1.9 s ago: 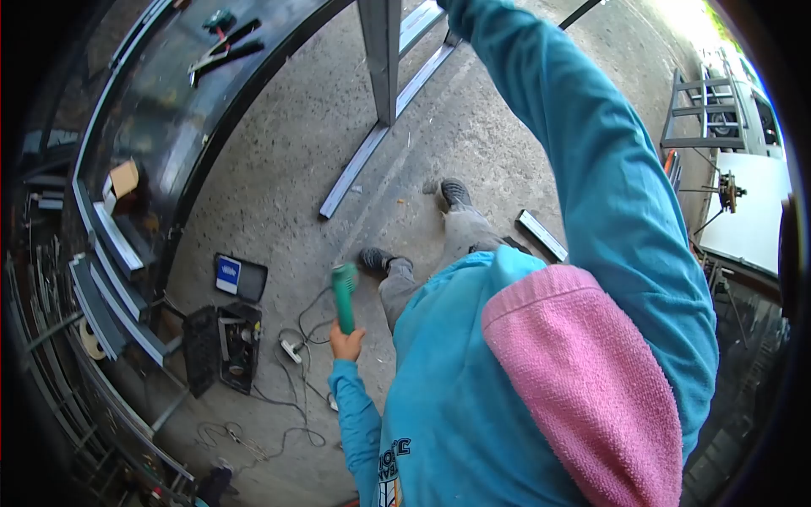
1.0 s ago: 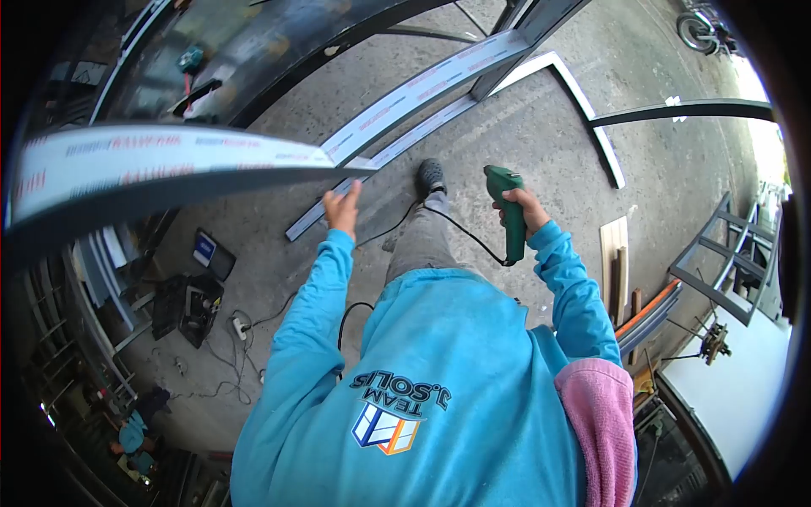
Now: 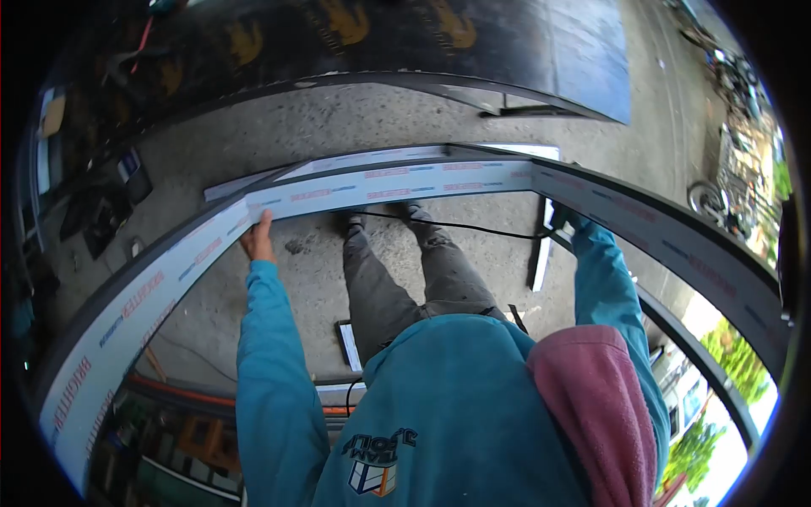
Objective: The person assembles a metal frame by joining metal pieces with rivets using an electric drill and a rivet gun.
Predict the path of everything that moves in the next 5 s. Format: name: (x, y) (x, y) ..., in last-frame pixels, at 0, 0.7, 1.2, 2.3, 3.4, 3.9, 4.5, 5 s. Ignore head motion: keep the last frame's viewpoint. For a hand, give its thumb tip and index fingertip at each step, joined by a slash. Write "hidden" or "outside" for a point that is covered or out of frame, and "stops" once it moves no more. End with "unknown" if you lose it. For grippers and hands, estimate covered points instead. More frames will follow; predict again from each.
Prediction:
green electric drill: (561, 213) (529, 248) (390, 331) (232, 231) (229, 226) (225, 253) (223, 246) (226, 242)
left hand: (267, 212)/(253, 208) (265, 214)/(243, 210) (263, 213)/(234, 221) (254, 215)/(237, 218) (256, 227)/(236, 220) (264, 209)/(235, 219) stops
right hand: (578, 172)/(566, 183) (535, 221)/(520, 234) (423, 376)/(391, 302) (237, 253)/(230, 211) (223, 241)/(228, 208) (237, 271)/(216, 236) (236, 268)/(218, 227) (243, 256)/(217, 230)

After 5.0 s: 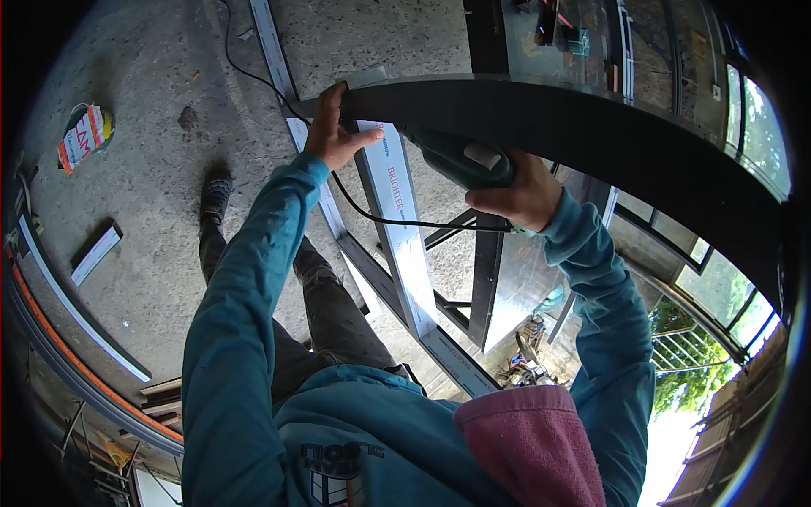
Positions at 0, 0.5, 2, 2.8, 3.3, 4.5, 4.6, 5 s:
green electric drill: (464, 157) (465, 159) (460, 159) (464, 172) (261, 35) outside stops
left hand: (377, 134)/(345, 80) (382, 133)/(350, 83) (382, 131)/(352, 82) (381, 130)/(350, 84) (194, 104)/(183, 72) unknown
right hand: (474, 202)/(470, 139) (473, 201)/(471, 143) (471, 203)/(465, 142) (476, 219)/(476, 158) (639, 166)/outside outside/(573, 1) outside outside

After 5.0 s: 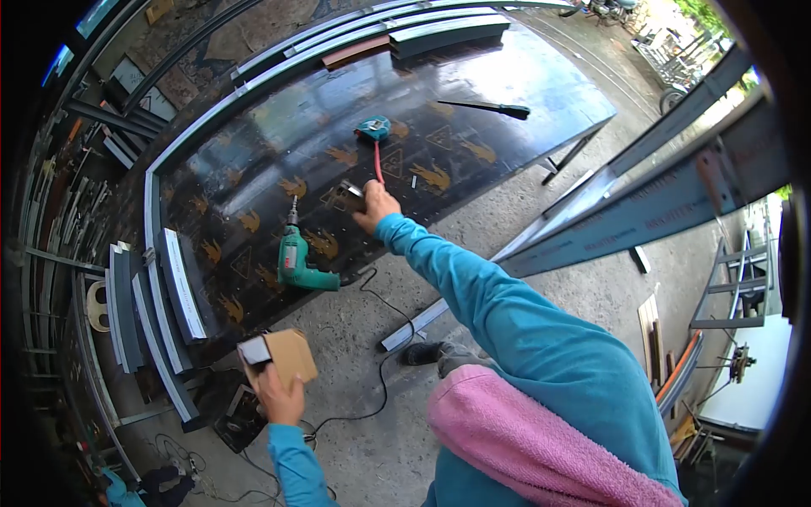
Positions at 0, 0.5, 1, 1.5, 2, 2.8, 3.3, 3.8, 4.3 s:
hand rivet gun: (356, 195) (596, 366) (664, 267) (661, 243) (658, 223) (652, 168) (648, 208) (579, 255) (569, 254)
small cardboard box: (280, 359) (547, 387) (608, 142) (543, 106) stops
small metal rivet: hidden hidden hidden hidden hidden (640, 164) (634, 212) hidden hidden
left hand: (296, 377)/(277, 364) (531, 396)/(523, 390) (613, 160)/(608, 150) (556, 98)/(545, 103) (550, 93)/(548, 92) (635, 164)/(637, 167) (629, 209)/(630, 213) (542, 269)/(529, 287) (538, 260)/(518, 278)
right hand: (358, 214)/(369, 193) (577, 375)/(560, 367) (649, 271)/(647, 267) (659, 282)/(657, 283) (654, 243)/(654, 238) (647, 178)/(640, 176) (643, 212)/(633, 208) (566, 259)/(558, 245) (553, 254)/(546, 240)

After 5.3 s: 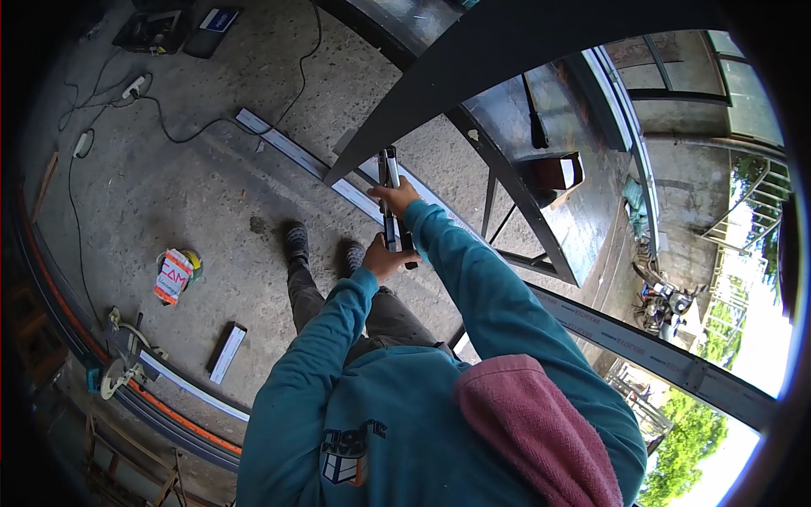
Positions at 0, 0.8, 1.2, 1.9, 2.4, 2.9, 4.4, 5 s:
green electric drill: outside outside outside outside outside (296, 183) (420, 171) (429, 171)
hand rivet gun: (393, 200) (391, 186) (463, 237) (490, 40) (483, 22) stops
left hand: (415, 253)/(392, 242) (408, 252)/(388, 240) (373, 236)/(360, 229) outside outside (299, 236)/(279, 210) (377, 168)/(352, 142) (374, 167)/(349, 143)
right hand: (371, 190)/(388, 188) (373, 190)/(384, 191) (455, 244)/(455, 230) (493, 82)/(508, 73) (378, 221)/(373, 231) (287, 163)/(280, 177) (419, 192)/(415, 165) (427, 202)/(425, 164)

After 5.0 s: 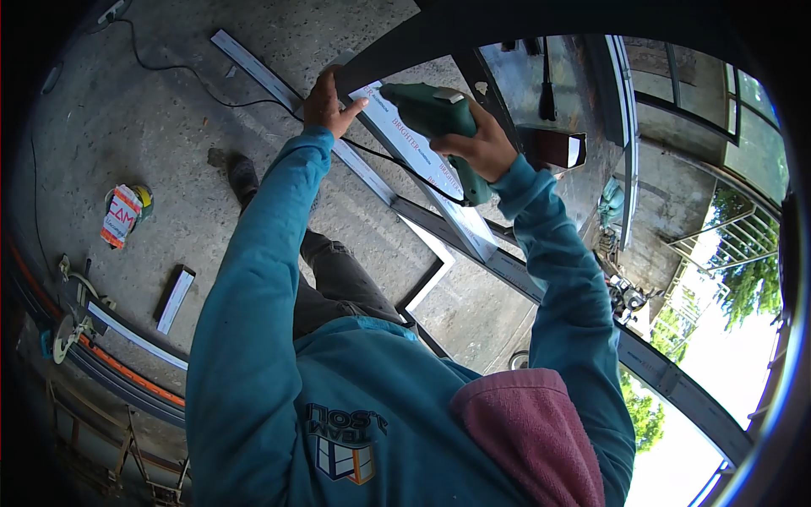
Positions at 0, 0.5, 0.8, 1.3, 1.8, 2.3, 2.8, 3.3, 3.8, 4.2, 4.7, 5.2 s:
green electric drill: (435, 114) (434, 126) (434, 129) (415, 120) (417, 117) (456, 105) (422, 105) (417, 104) (413, 103) (406, 105) (400, 110) (395, 120)
right hand: (436, 149)/(438, 104) (426, 155)/(457, 109) (419, 155)/(447, 106) (418, 149)/(433, 97) (431, 139)/(437, 98) (477, 136)/(460, 79) (440, 136)/(417, 81) (436, 134)/(410, 78) (441, 130)/(411, 84) (443, 129)/(399, 82) (436, 136)/(394, 87) (437, 145)/(398, 95)

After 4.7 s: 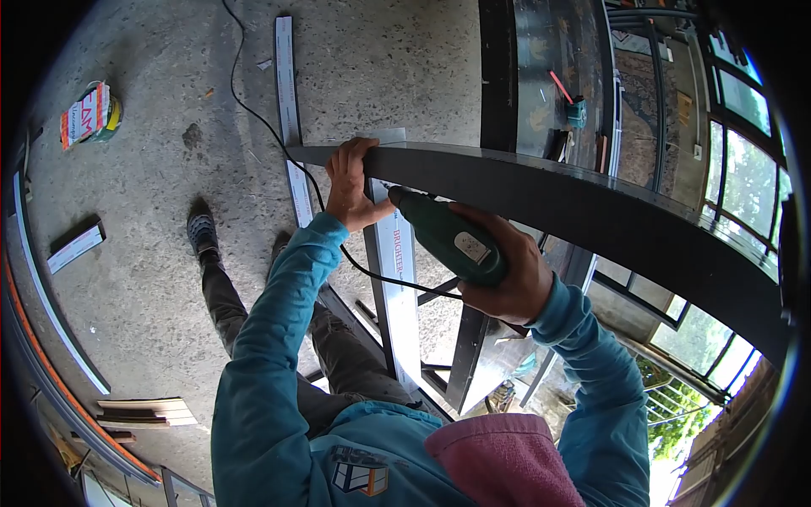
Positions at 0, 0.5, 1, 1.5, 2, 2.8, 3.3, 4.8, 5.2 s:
green electric drill: (454, 238) (445, 244) (442, 240) (444, 328) hidden (647, 3) (625, 32) (657, 80) (657, 80)
left hand: (397, 193)/(377, 141) (399, 195)/(379, 143) (398, 194)/(380, 145) (331, 220)/(320, 192) (338, 45)/(306, 34) (587, 27)/outside (550, 34)/(539, 2) (455, 350)/(445, 321) (524, 246)/(516, 265)
right hand: (472, 287)/(461, 209) (466, 296)/(459, 219) (462, 291)/(458, 220) (452, 396)/(484, 308) (355, 389)/(402, 302) (350, 308)/(368, 300) (427, 379)/(430, 373) (559, 332)/(558, 329) (567, 255)/(565, 239)

